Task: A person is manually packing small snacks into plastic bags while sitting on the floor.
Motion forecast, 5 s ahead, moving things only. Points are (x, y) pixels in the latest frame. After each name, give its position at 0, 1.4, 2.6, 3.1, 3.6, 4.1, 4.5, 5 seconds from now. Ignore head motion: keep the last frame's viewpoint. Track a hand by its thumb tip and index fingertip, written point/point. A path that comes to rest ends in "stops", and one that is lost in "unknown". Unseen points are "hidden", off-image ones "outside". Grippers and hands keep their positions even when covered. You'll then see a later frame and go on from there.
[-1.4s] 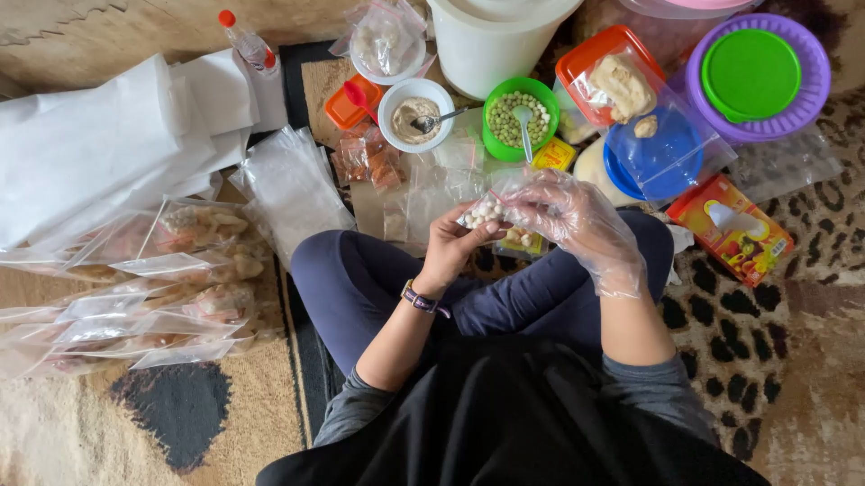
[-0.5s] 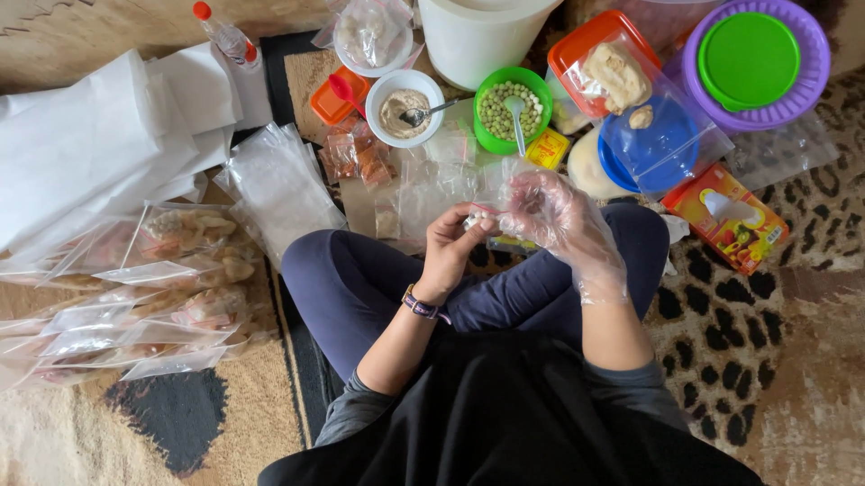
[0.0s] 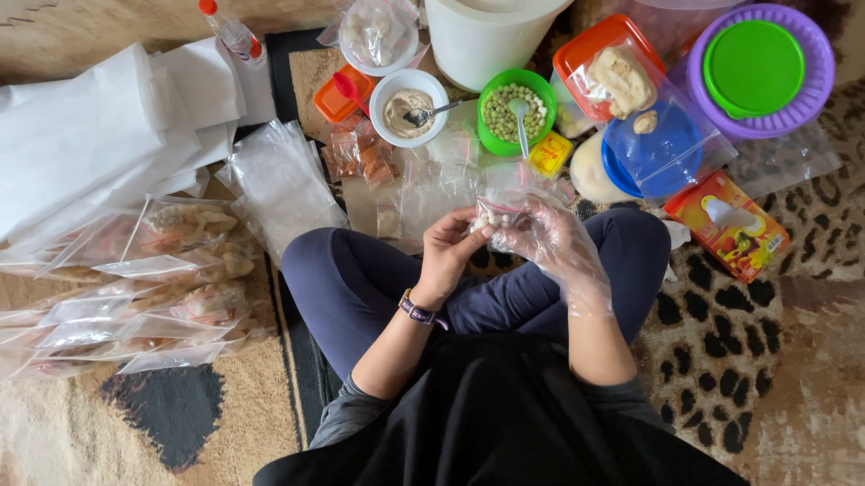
small zip bag of white round snacks: (487, 221) (465, 235) stops
left hand: (491, 229)/(483, 210) (467, 232)/(464, 225) (461, 227)/(460, 226) stops
right hand: (478, 230)/(495, 210) (463, 229)/(469, 221) (466, 231)/(469, 225) stops

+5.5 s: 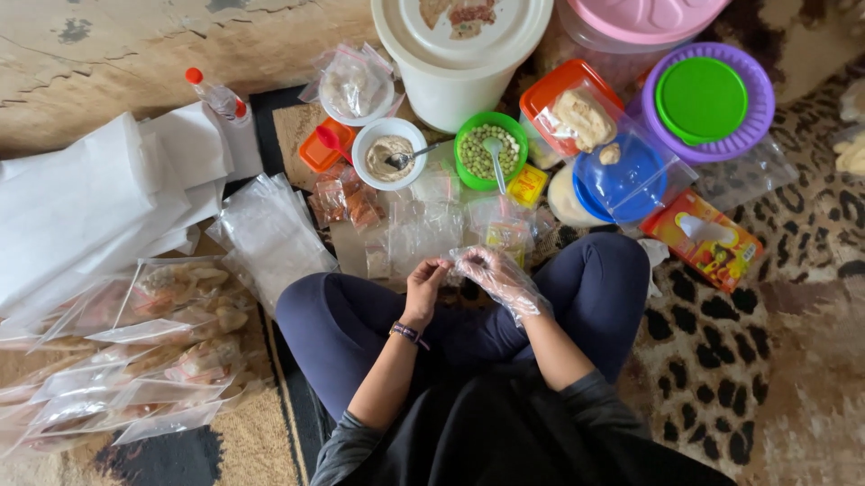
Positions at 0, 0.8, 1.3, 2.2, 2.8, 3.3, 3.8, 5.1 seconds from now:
small zip bag of white round snacks: (454, 271) (455, 269) (454, 270) (455, 271) (454, 274) (449, 272) (453, 266) (408, 255)
left hand: (448, 261)/(447, 262) (448, 259)/(447, 260) (447, 259)/(445, 261) (454, 260)/(452, 260) (452, 262)/(450, 263) (444, 259)/(443, 260) (454, 268)/(449, 265) (413, 251)/(405, 250)
right hand: (460, 265)/(463, 263) (460, 264)/(462, 259) (458, 266)/(461, 261) (457, 262)/(462, 260) (458, 265)/(463, 264) (458, 265)/(461, 265) (461, 249)/(465, 251) (448, 264)/(450, 249)

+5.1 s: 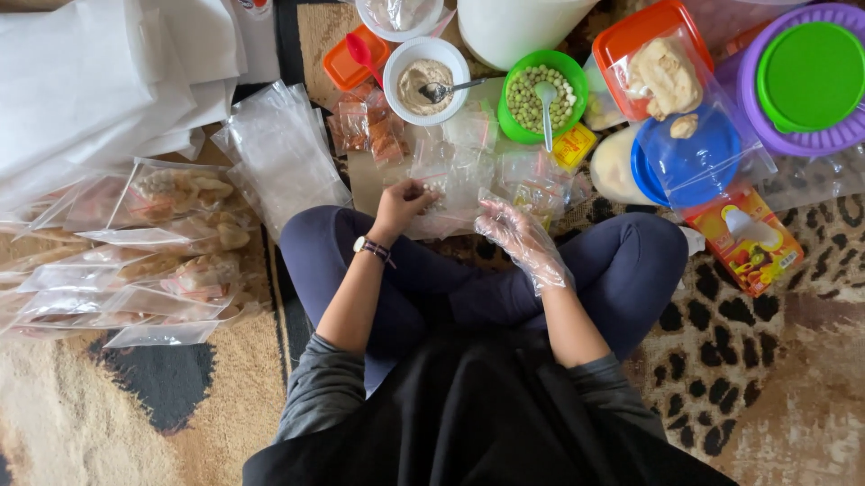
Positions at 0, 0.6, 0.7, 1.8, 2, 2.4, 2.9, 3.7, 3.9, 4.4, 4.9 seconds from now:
small zip bag of white round snacks: (428, 200) (466, 212) (467, 212) (466, 221) (455, 220) (435, 212) (465, 224) (394, 193) stops
left hand: (435, 196)/(426, 193) (470, 231)/(460, 220) (470, 231)/(464, 218) (468, 224)/(461, 217) (454, 213)/(452, 204) (440, 200)/(437, 194) (464, 223)/(463, 219) (394, 178)/(391, 177) (397, 184)/(395, 182) (378, 177)/(387, 155) (317, 260)/(296, 243)
right hand: (477, 220)/(479, 202) (467, 227)/(472, 218) (469, 226)/(475, 216) (462, 226)/(468, 221) (462, 228)/(469, 212) (472, 216)/(478, 200) (470, 224)/(477, 215) (479, 215)/(482, 202) (475, 218)/(479, 206) (480, 221)/(484, 207) (489, 215)/(496, 192)

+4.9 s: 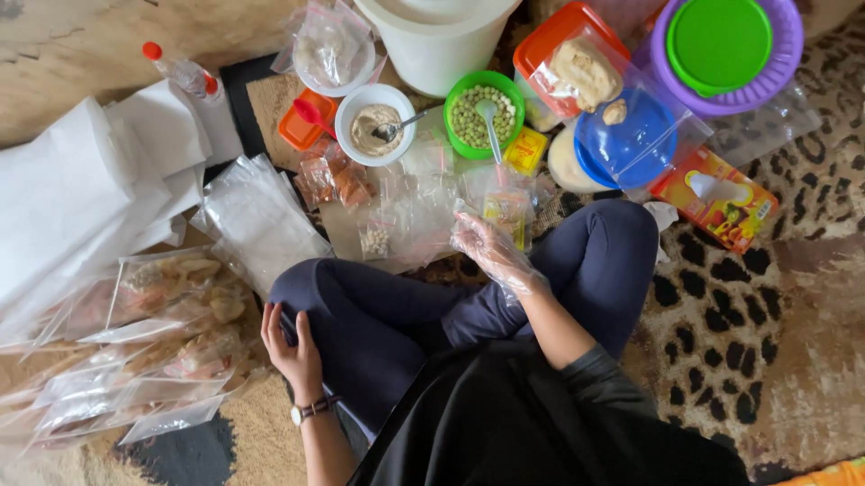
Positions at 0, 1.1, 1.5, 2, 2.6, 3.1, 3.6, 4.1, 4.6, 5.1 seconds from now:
small zip bag of white round snacks: (373, 238) (373, 238) (373, 238) (379, 244) (372, 216) (367, 220) (376, 217) (378, 224) (371, 223) (371, 223)
small zip bag of tan snack pieces: (506, 207) (506, 207) (506, 207) (506, 207) (506, 207) (506, 207) (506, 207) (495, 217) (465, 238) (455, 240)
left hand: (301, 316)/(277, 305) (397, 249)/(385, 234) (401, 252)/(392, 236) (381, 236)/(365, 217) (377, 232)/(360, 202) (369, 222)/(348, 192) (375, 224)/(357, 191) (368, 224)/(350, 193) (470, 248)/(452, 217) (459, 246)/(455, 237)
right hand: (452, 237)/(455, 213) (672, 174)/(702, 154) (544, 213)/(556, 193) (451, 241)/(455, 212) (491, 212)/(490, 180) (504, 195)/(503, 171) (496, 217)/(505, 173) (498, 201)/(502, 196) (458, 228)/(460, 221) (474, 210)/(486, 192)

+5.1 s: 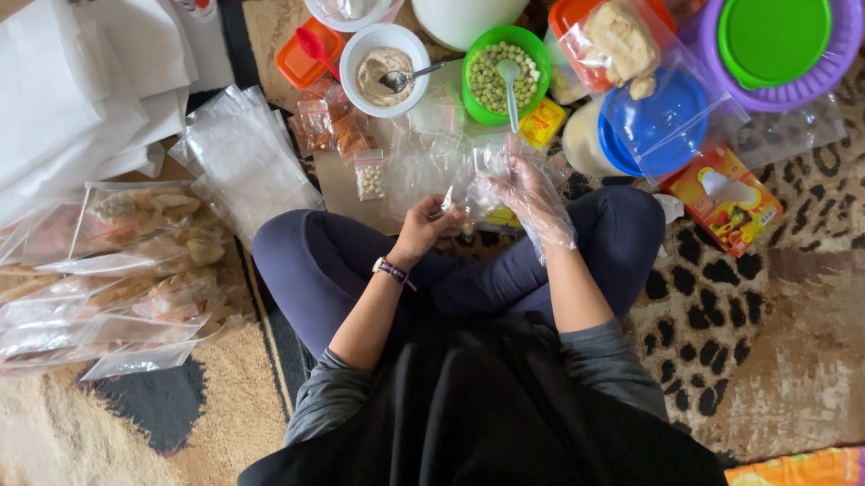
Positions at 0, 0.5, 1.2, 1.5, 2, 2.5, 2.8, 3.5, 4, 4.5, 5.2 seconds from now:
large clear bag of pale crackers: (645, 81) (645, 81) (645, 81) (645, 81) (645, 81) (624, 69) (620, 66) (576, 162) (409, 244) (362, 242) (253, 274)
small zip bag of tan snack pieces: (457, 207) (426, 180) (420, 186) stops
left hand: (460, 214)/(456, 203) (423, 186)/(416, 176) (413, 204)/(404, 171) (422, 199)/(407, 169) (425, 200)/(413, 169) (582, 32)/outside (575, 19)/(561, 3) (479, 142)/(477, 143) (383, 234)/(397, 217) (348, 231)/(368, 216) (232, 275)/(264, 243)
right hand: (485, 177)/(499, 159) (515, 162)/(520, 147) (526, 187)/(537, 161) (704, 162)/(747, 152) (701, 132)/(731, 131) (682, 144)/(695, 131) (685, 135)/(700, 123) (651, 228)/(654, 217) (425, 328)/(415, 279) (388, 335)/(360, 287) (393, 234)/(395, 208)

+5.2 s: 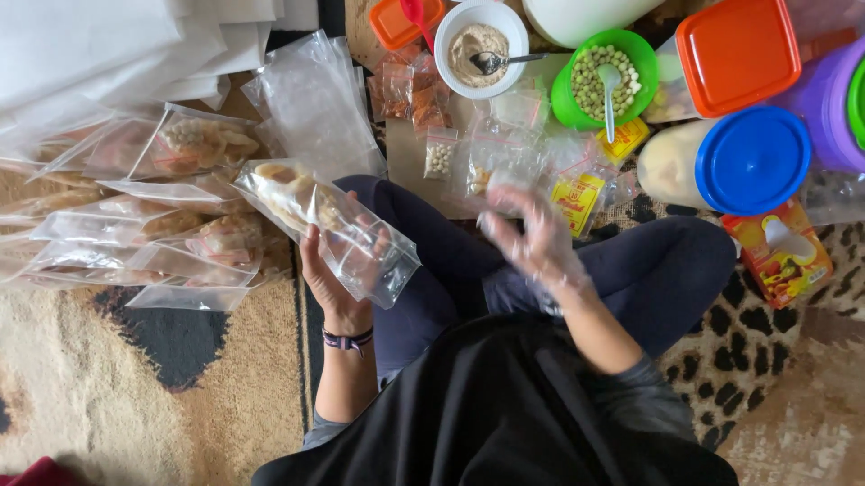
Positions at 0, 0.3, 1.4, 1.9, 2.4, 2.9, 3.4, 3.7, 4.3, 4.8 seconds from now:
large clear bag of pale crackers: (328, 229) (326, 233) (507, 188) (522, 193) (500, 183) (512, 187) (543, 201) (535, 203) (543, 206) (529, 225)
small zip bag of tan snack pieces: (487, 171) (487, 175) (603, 229) (599, 236) (576, 253) (579, 215) (555, 197) (541, 199) (535, 201) (520, 205)
left hand: (312, 227)/(339, 199) (307, 226)/(334, 200) (473, 159)/(470, 158) (503, 170)/(469, 163) (491, 167)/(462, 160) (507, 174)/(467, 164) (541, 190)/(486, 165) (547, 199)/(494, 176) (550, 193)/(493, 176) (493, 190)/(498, 175)
right hand: (480, 218)/(488, 192) (488, 177)/(525, 144) (603, 256)/(659, 211) (606, 279)/(587, 245) (615, 270)/(606, 250) (596, 248)/(603, 229) (561, 248)/(560, 220) (552, 225)/(544, 196) (525, 218)/(534, 203) (537, 251)/(557, 246)

